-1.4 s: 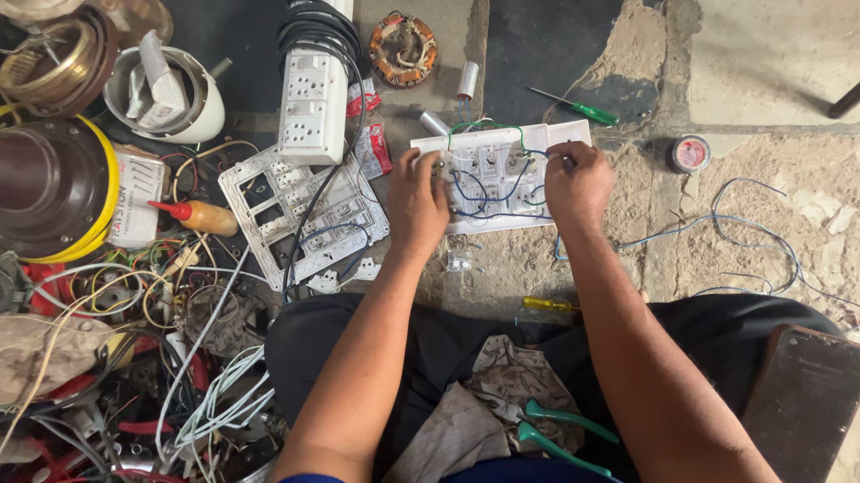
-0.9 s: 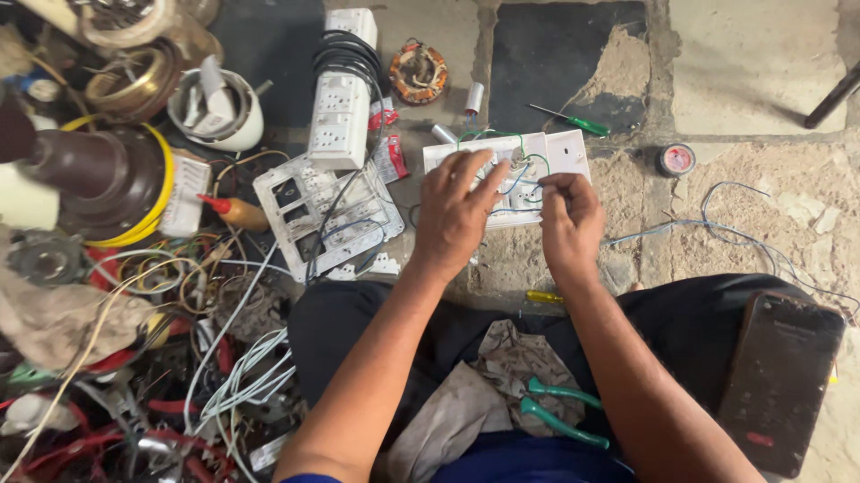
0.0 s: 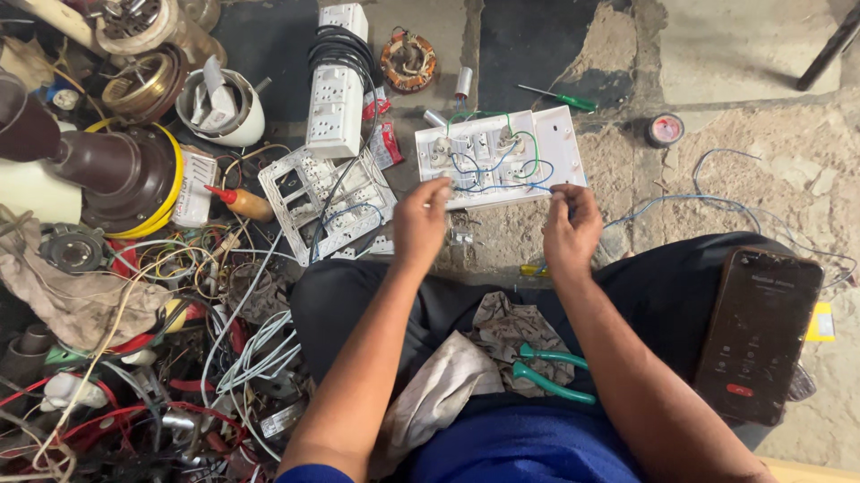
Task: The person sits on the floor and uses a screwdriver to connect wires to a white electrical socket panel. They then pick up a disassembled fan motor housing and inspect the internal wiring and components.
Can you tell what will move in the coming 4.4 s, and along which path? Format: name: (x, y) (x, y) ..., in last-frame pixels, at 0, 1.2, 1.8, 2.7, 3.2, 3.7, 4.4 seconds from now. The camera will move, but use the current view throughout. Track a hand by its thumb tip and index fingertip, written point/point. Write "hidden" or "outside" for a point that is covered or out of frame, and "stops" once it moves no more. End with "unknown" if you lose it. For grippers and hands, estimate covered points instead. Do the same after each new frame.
white socket panel with wiring: (478, 161) (472, 163) (492, 162) (457, 211) (441, 221) (430, 207) (428, 210)
short blue wire with stripped ends: (551, 190) (565, 184) (562, 155) (581, 196) (527, 232) (598, 179) (527, 192)
left hand: (445, 190)/(448, 180) (414, 184)/(415, 183) (421, 182)/(426, 175) (388, 231)/(396, 221) (385, 230)/(387, 213) (346, 250)/(362, 224) (348, 257)/(364, 236)
right hand: (559, 194)/(555, 192) (572, 192)/(568, 185) (573, 160)/(566, 156) (591, 214)/(597, 204) (540, 249)/(554, 238) (608, 191)/(606, 186) (541, 196)/(538, 197)

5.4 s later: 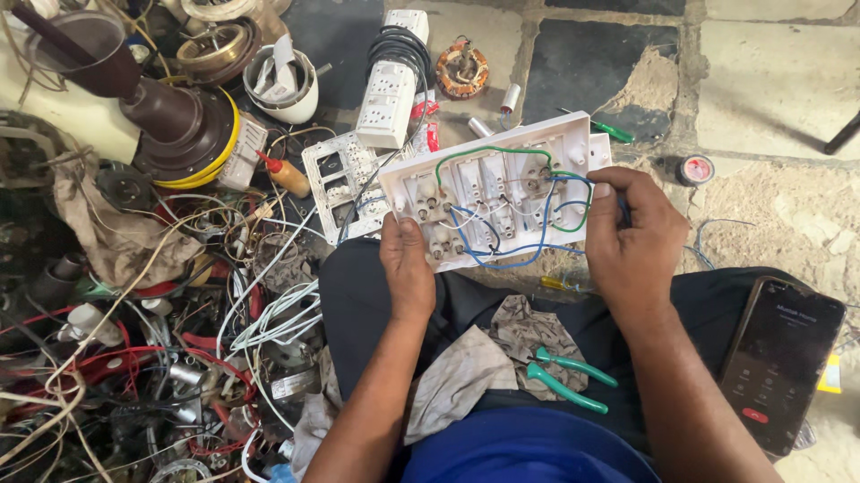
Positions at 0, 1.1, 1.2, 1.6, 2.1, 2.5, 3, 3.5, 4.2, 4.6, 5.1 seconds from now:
white socket panel with wiring: (489, 193) (366, 307) (357, 310) (357, 308) (359, 313) (355, 309) (368, 299) (363, 302) stops
short blue wire with stripped ends: (587, 181) (448, 260) (445, 262) (442, 273) hidden hidden hidden hidden hidden hidden hidden
yellow tester screwdriver: (562, 286) (562, 286) (562, 286) (562, 286) (546, 276) (536, 270) (393, 234) (356, 254) (335, 272) (331, 265) (320, 274)
left hand: (408, 219)/(421, 212) (331, 285)/(316, 256) (364, 280)/(353, 263) (372, 303)/(361, 286) (384, 308)/(385, 296) (381, 318)/(376, 308) (396, 325)/(391, 308) stops
right hand: (603, 184)/(597, 179) (457, 272)/(456, 262) (456, 275)/(453, 261) (450, 281)/(447, 268) (477, 259)/(465, 258) (543, 268)/(548, 263) (423, 229)/(426, 195) (380, 257)/(372, 225) (365, 277)/(343, 254) (363, 270)/(342, 242) (355, 276)/(332, 265)

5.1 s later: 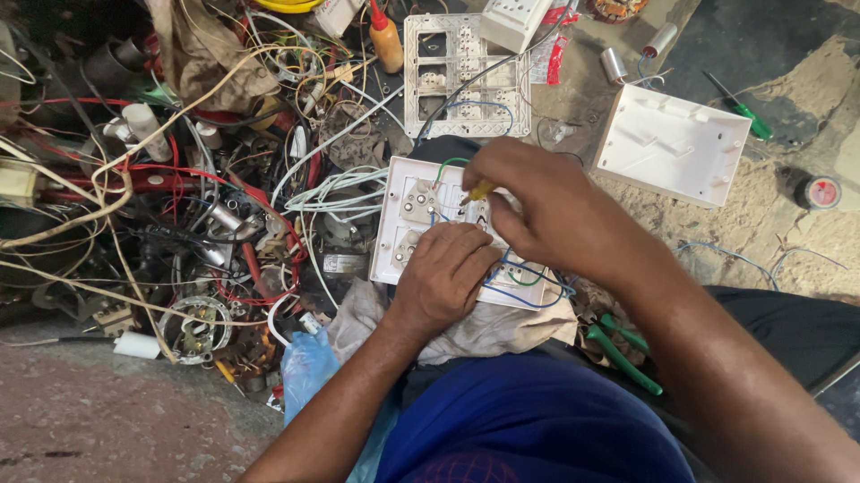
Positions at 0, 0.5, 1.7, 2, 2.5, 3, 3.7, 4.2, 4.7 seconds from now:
white socket panel with wiring: (462, 232) (463, 233) (479, 239) (481, 239) (481, 237) (480, 239) (466, 236) (483, 228) (621, 176)
short blue wire with stripped ends: hidden hidden (572, 233) (572, 233) (573, 236) (582, 235) (595, 224) (615, 220) (775, 209)
yellow tester screwdriver: (481, 190) (467, 199) (621, 254) (622, 253) (623, 256) (635, 256) (644, 251) (660, 249) (791, 253)
left hand: (492, 269)/(495, 250) (490, 272)/(496, 251) (549, 235)/(559, 213) (558, 234)/(556, 215) (558, 235)/(551, 225) (562, 239)/(566, 213) (469, 185)/(464, 166) (474, 164)/(460, 159) (604, 103)/(586, 105)
right hand: (492, 201)/(473, 180) (463, 198)/(457, 162) (578, 241)/(582, 229) (581, 241)/(584, 231) (581, 243)/(585, 236) (592, 238)/(595, 231) (606, 230)/(611, 226) (623, 224)/(625, 224) (778, 224)/(780, 217)

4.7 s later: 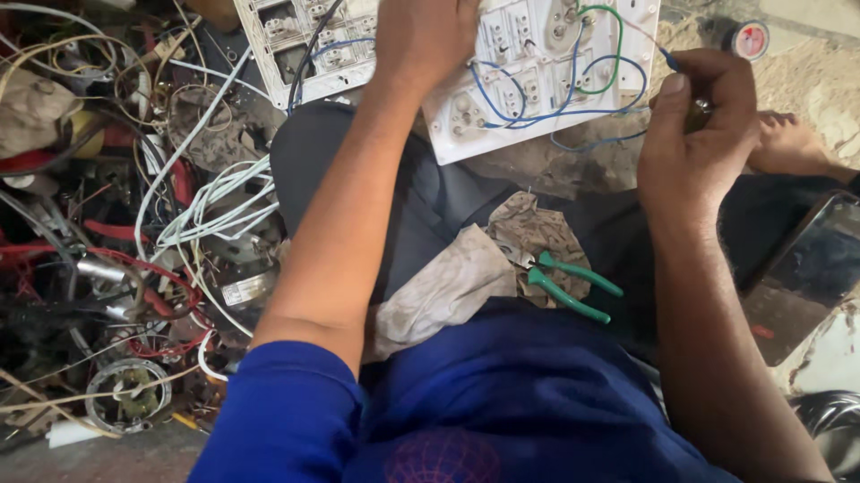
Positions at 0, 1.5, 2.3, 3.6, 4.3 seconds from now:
white socket panel with wiring: (521, 74) (556, 53) (552, 63) (524, 150) (530, 163)
short blue wire with stripped ends: (673, 64) (663, 40) (631, 52) (578, 129) (569, 152)
yellow tester screwdriver: (699, 110) (709, 105) (688, 97) (609, 151) (608, 171)
left hand: outside outside outside (495, 91)/(482, 87) (505, 113)/(497, 107)
right hand: (679, 81)/(680, 72) (678, 57)/(682, 38) (645, 62)/(654, 41) (584, 137)/(591, 127) (575, 160)/(597, 160)

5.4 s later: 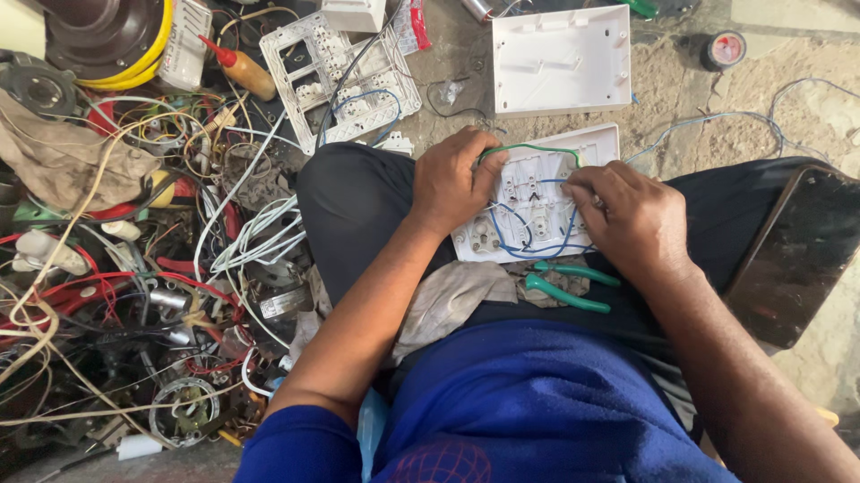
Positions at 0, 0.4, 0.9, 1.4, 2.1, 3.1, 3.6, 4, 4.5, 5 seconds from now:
short blue wire with stripped ends: (562, 181) (556, 185) (550, 184) (558, 184) (568, 177) (628, 158) (575, 154) stops
yellow tester screwdriver: (599, 203) (629, 210) (621, 207) (594, 206) (604, 190) (678, 190) (622, 168) stops
left hand: (506, 152)/(494, 150) (506, 155)/(496, 151) (504, 158)/(495, 152) (502, 169)/(501, 141) (506, 180)/(501, 151) (496, 171)/(498, 153) (524, 171)/(513, 112) (529, 144)/(534, 138) (521, 137)/(508, 148) (522, 157)/(527, 130)
right hand: (571, 188)/(578, 185) (571, 196)/(569, 185) (558, 191)/(562, 178) (573, 192)/(571, 184) (568, 191)/(602, 114) (633, 168)/(643, 167) (578, 164)/(585, 165) stops

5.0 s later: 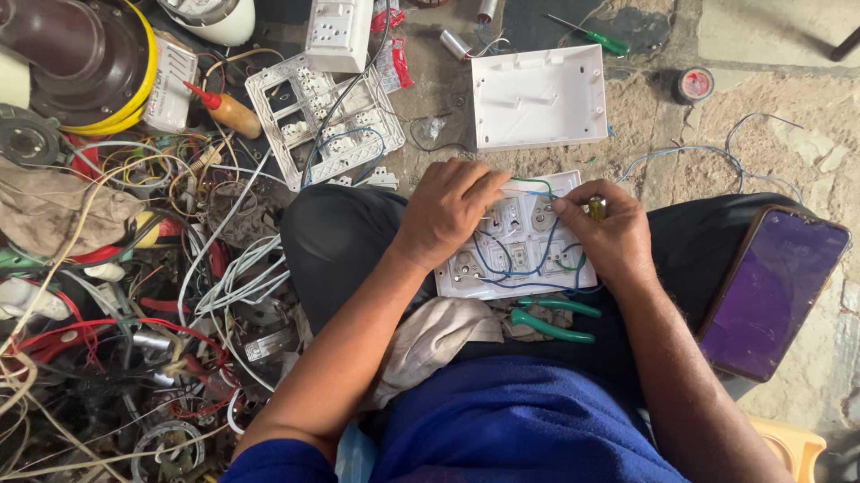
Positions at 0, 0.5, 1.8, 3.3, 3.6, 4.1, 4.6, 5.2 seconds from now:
left hand: (500, 202)/(503, 177) (483, 161)/(476, 179) (479, 193)/(490, 172) (504, 202)/(492, 198) (498, 187)/(493, 203) (490, 191)/(496, 181) (500, 186)/(492, 194) (496, 193)/(490, 193)

